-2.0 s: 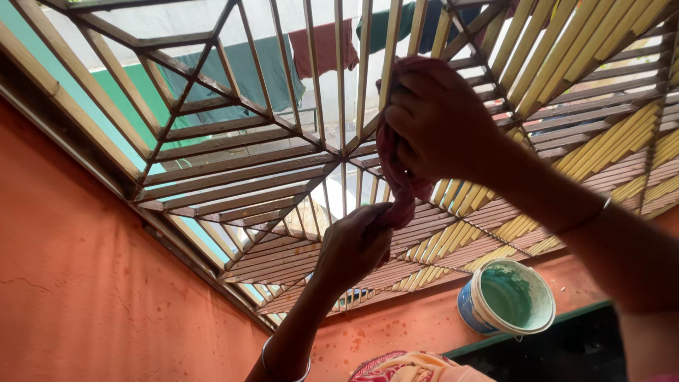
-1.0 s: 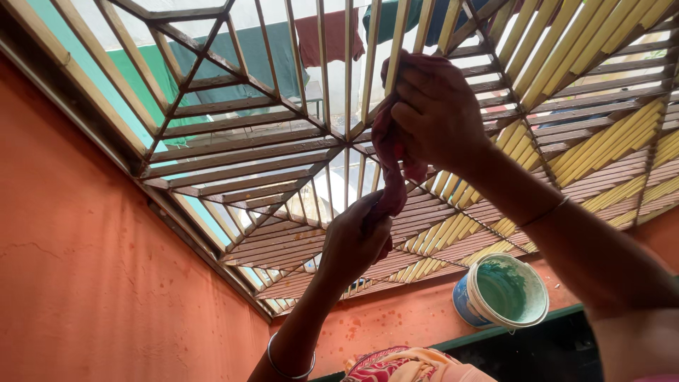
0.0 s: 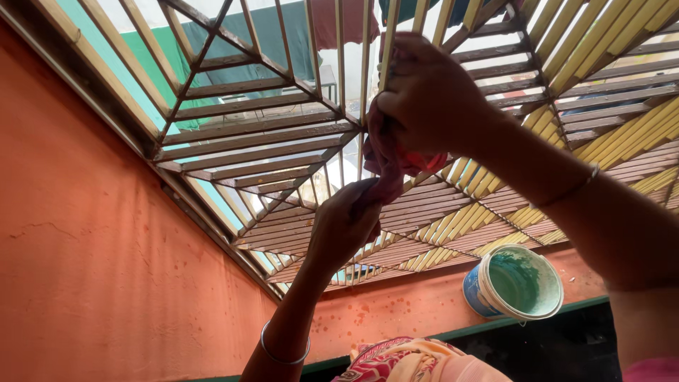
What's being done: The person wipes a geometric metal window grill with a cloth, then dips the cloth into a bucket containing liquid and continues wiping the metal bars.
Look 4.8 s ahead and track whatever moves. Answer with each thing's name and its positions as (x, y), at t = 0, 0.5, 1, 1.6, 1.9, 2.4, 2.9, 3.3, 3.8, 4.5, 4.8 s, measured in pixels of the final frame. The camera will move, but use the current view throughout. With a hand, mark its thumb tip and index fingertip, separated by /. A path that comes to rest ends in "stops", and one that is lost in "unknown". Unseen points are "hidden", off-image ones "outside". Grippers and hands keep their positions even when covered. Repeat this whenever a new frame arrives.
maroon cloth: (390, 157) (388, 153) (377, 149) (361, 152) (377, 146) (378, 159) (381, 156) (368, 171) (392, 152) (371, 163) (479, 138)
left hand: (376, 206)/(378, 184) (346, 160)/(341, 143) (309, 162)/(307, 145) (312, 146)/(307, 138) (321, 156)/(316, 147) (353, 181)/(342, 171) (360, 179)/(351, 169) (355, 198)/(345, 190) (355, 200)/(345, 194) (357, 201)/(353, 191) (421, 197)/(415, 187)
right hand: (391, 126)/(397, 112) (395, 129)/(405, 104) (403, 144)/(398, 126) (383, 150)/(386, 128) (399, 149)/(402, 137) (382, 130)/(378, 112) (387, 106)/(383, 107) (365, 141)/(367, 121) (407, 130)/(402, 117) (377, 138)/(384, 119) (481, 108)/(502, 89)

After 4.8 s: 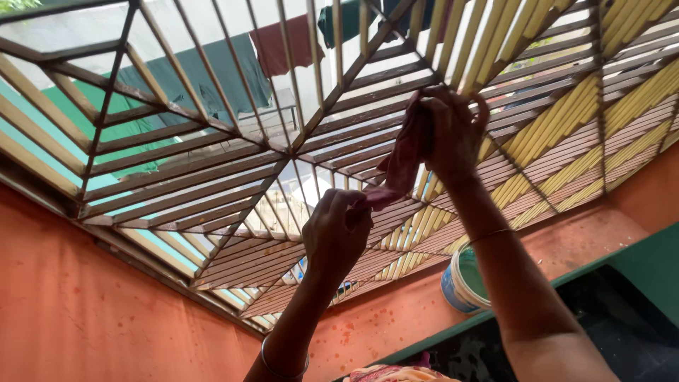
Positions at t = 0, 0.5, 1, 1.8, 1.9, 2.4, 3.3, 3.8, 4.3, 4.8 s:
maroon cloth: (408, 149) (448, 121) (438, 124) (471, 122) (462, 122) (446, 117) (452, 119) (481, 135) (502, 140) (512, 124)
left hand: (364, 210)/(356, 202) (389, 193)/(377, 181) (398, 181)/(386, 170) (411, 201)/(400, 186) (416, 197)/(404, 183) (426, 185)/(416, 172) (419, 188)/(411, 176) (430, 196)/(428, 184) (484, 108)/(482, 95) (481, 74)/(487, 42)
right hand: (410, 119)/(422, 101) (472, 82)/(475, 69) (420, 74)/(434, 24) (476, 74)/(491, 50) (452, 77)/(476, 48) (444, 91)/(473, 16) (441, 119)/(482, 61) (488, 122)/(505, 76) (496, 125)/(517, 109) (487, 96)/(501, 67)

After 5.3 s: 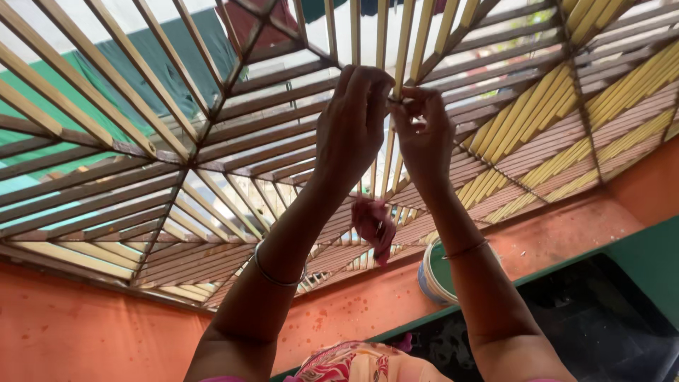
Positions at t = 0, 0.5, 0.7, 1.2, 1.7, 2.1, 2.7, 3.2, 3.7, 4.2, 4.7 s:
maroon cloth: (373, 227) (373, 227) (373, 227) (373, 227) (435, 183) (453, 192) (484, 202) (498, 186) (494, 196) (490, 195) (493, 202)
right hand: (390, 114)/(404, 93) (423, 145)/(426, 143) (421, 171)/(423, 168) (407, 241)/(406, 237) (412, 257)/(411, 253) (427, 251)/(433, 235) (485, 215)/(473, 217) (439, 242)/(440, 238) (473, 207)/(470, 208) (431, 247)/(431, 244) (472, 225)/(474, 217)

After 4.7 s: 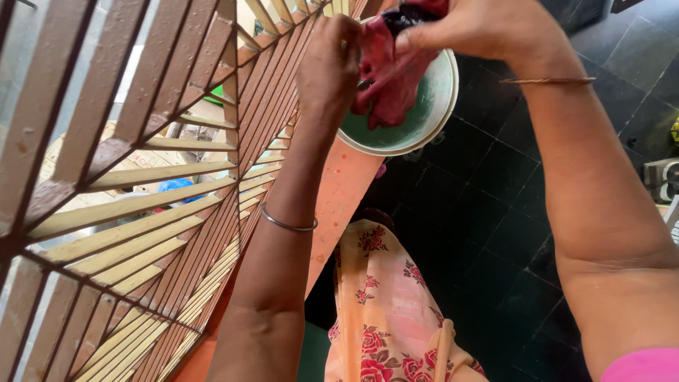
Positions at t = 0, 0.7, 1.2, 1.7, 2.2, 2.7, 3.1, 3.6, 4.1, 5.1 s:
maroon cloth: (390, 66) (391, 66) (382, 92) (403, 42) (410, 55) (416, 37) (408, 47) (414, 43) (419, 38) (438, 160)
left hand: (361, 44)/(357, 39) (348, 49)/(355, 37) (356, 42)/(353, 27) (348, 28)/(386, 31) (386, 22)/(390, 25) (399, 26)/(393, 39) (407, 24)/(397, 50) (405, 21)/(397, 42) (389, 8)/(387, 6) (435, 137)/(412, 90)
right hand: (400, 49)/(399, 20) (386, 44)/(390, 37) (381, 77)/(384, 70) (440, 25)/(426, 9) (431, 37)/(410, 30) (426, 20)/(414, 12) (415, 25)/(406, 41) (418, 27)/(410, 40) outside/(430, 4) (477, 109)/(474, 86)

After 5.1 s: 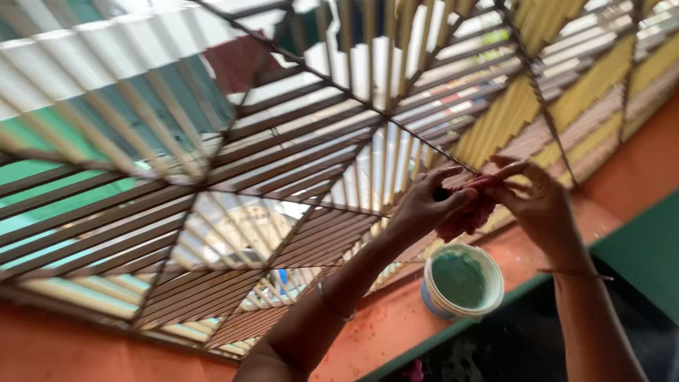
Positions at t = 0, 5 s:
maroon cloth: (467, 206) outside
left hand: (467, 190)/(459, 171) outside

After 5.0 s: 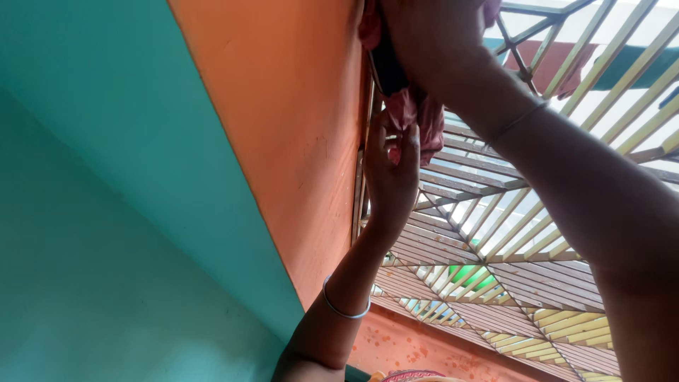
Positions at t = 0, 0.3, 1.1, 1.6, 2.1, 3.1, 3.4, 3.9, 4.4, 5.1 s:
maroon cloth: (407, 95) (396, 105) (413, 137) (408, 135) (419, 112) (423, 144) (419, 144) (432, 138) (407, 124) (402, 202)
left hand: (413, 129)/(401, 110) (397, 148)/(393, 137) (390, 10)/(384, 23) (408, 60)/(382, 33) (401, 138)/(395, 113) (403, 134)/(396, 110) (404, 129)/(392, 102) (404, 152)/(398, 126) (401, 125)/(393, 96) (389, 177)/(387, 156)

